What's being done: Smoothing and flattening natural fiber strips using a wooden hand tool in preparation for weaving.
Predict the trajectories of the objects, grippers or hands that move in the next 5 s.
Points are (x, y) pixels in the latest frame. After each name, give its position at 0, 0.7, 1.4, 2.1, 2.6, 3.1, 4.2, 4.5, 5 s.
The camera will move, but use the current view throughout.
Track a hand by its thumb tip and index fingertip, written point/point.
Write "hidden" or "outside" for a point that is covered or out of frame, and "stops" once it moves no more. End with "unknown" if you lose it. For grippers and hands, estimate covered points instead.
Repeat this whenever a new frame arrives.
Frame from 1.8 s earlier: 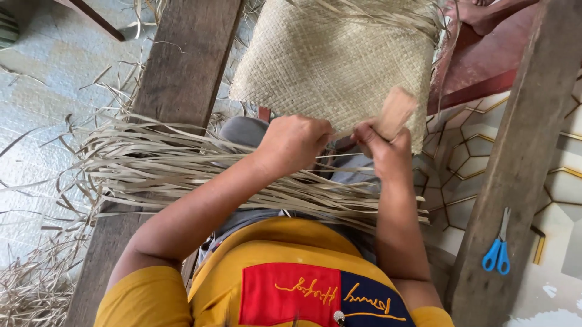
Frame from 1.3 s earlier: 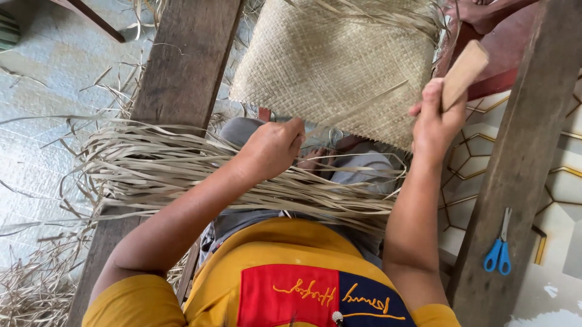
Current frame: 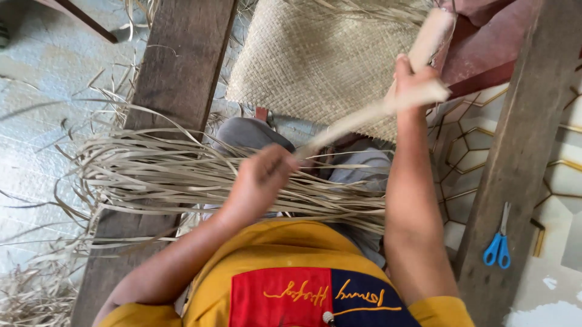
flat wooden smoothing tool: (420, 56) (357, 74) (388, 59) (382, 67) (371, 90) (432, 60) (399, 106) (372, 118) (362, 104)
long dried fiber strip: (327, 136) (316, 137) (296, 143) (324, 173) (316, 144) (315, 129) (350, 125) (351, 111) (351, 127)
left hand: (293, 166)/(297, 172) (308, 158)/(304, 169) (283, 165)/(280, 166) (303, 189)/(306, 186) (310, 148)/(316, 155) (298, 160)/(297, 170) (336, 158)/(342, 153) (346, 139)/(340, 109) (348, 162)/(354, 154)
right hand: (397, 58)/(400, 64) (343, 66)/(348, 70) (362, 64)/(356, 72) (362, 70)/(367, 84) (318, 134)/(316, 140) (407, 56)/(401, 64) (374, 105)/(370, 110) (349, 121)/(346, 124) (336, 120)/(341, 93)

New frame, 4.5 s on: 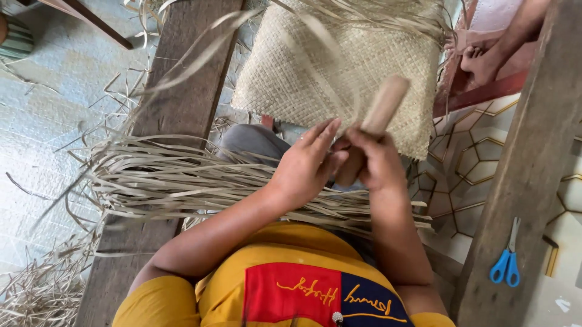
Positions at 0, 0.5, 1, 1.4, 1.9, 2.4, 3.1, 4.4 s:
flat wooden smoothing tool: (372, 130) (361, 116) (445, 138) (440, 148) (346, 115) (268, 127) (445, 192) (308, 108)
long dried fiber strip: (350, 123) (349, 139) (345, 189) (327, 203) (333, 240) (331, 239) (430, 178) (290, 129)
left hand: (343, 151)/(337, 121) (346, 174)/(353, 165) (293, 213)/(286, 219) (265, 226)/(264, 230) (279, 242)/(282, 245) (283, 246)/(283, 245) (276, 168)/(277, 168) (277, 180)/(279, 177)
right hand: (348, 132)/(345, 134) (334, 132)/(340, 105) (423, 146)/(440, 132) (419, 158)/(447, 143) (347, 125)/(344, 119) (265, 144)/(270, 145) (449, 174)/(448, 179) (292, 116)/(288, 112)

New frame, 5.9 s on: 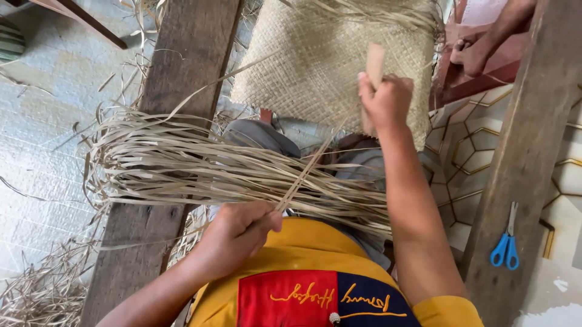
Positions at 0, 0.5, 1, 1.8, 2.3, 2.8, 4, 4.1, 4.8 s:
flat wooden smoothing tool: (372, 89) (337, 144) (394, 70) (364, 92) (328, 130) (356, 91) (306, 127) (302, 126) (348, 131)
long dried fiber strip: (305, 173) (301, 157) (323, 163) (302, 173) (311, 153) (307, 160) (294, 142) (293, 142) (285, 134)
left hand: (278, 216)/(273, 234) (294, 167)/(301, 177) (290, 218)/(277, 233) (271, 211)/(264, 217) (305, 159)/(304, 150) (282, 190)/(279, 198) (291, 149)/(282, 156) (287, 151)/(278, 157) (270, 148)/(280, 157)
right hand: (366, 72)/(368, 92) (315, 146)/(301, 150) (391, 54)/(384, 67) (348, 83)/(360, 96) (310, 132)/(324, 140) (345, 82)/(355, 97) (287, 125)/(304, 135) (286, 123)/(305, 133) (320, 112)/(333, 92)

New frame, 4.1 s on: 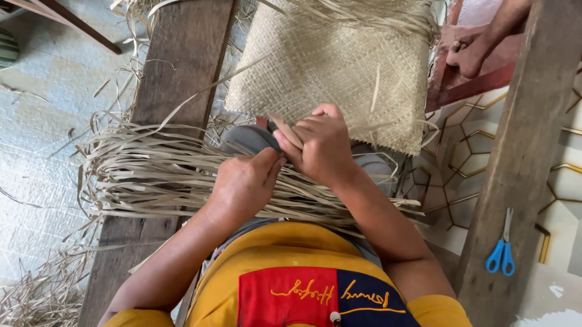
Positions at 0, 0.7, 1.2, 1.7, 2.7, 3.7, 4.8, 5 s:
flat wooden smoothing tool: (291, 136) (336, 142) (329, 100) (370, 90) (293, 132) (306, 106) (346, 122) (422, 79)
long dried fiber strip: (283, 153) (274, 146) (276, 150) (274, 152) (281, 148) (289, 163) (278, 159) (300, 138)
left hand: (277, 161)/(269, 167) (260, 159)/(270, 168) (261, 171)/(269, 182) (240, 186)/(232, 198) (283, 158)/(275, 162) (258, 169)/(269, 163) (217, 189)/(226, 180) (200, 181)/(196, 182)
right hand: (274, 134)/(294, 143) (308, 122)/(320, 103) (298, 93)/(313, 95) (353, 84)/(352, 72) (274, 134)/(289, 140) (298, 110)/(297, 116) (324, 120)/(344, 134) (398, 73)/(416, 88)

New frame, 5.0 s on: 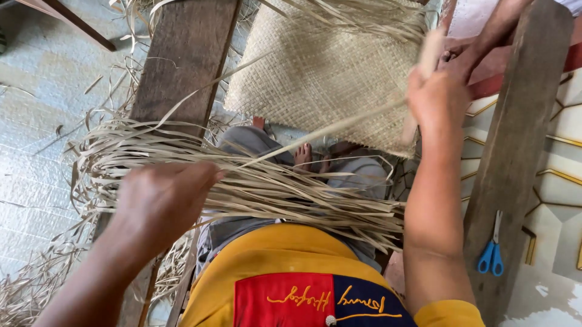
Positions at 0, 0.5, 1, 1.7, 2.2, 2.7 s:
flat wooden smoothing tool: (421, 86) (292, 136) (367, 94) (350, 114) (416, 92) (337, 113)
long dried fiber strip: (305, 139) (277, 156) (281, 153) (303, 145) (287, 125) (293, 142)
left hand: (207, 177)/(202, 178) (272, 161)/(261, 167) (216, 158)/(219, 147) (273, 164)/(270, 167) (264, 148)/(271, 157) (284, 157)/(286, 168)
right hand: (398, 80)/(415, 95) (272, 142)/(284, 150) (349, 89)/(362, 105) (334, 107)/(349, 124) (398, 82)/(413, 76) (319, 105)/(329, 106)

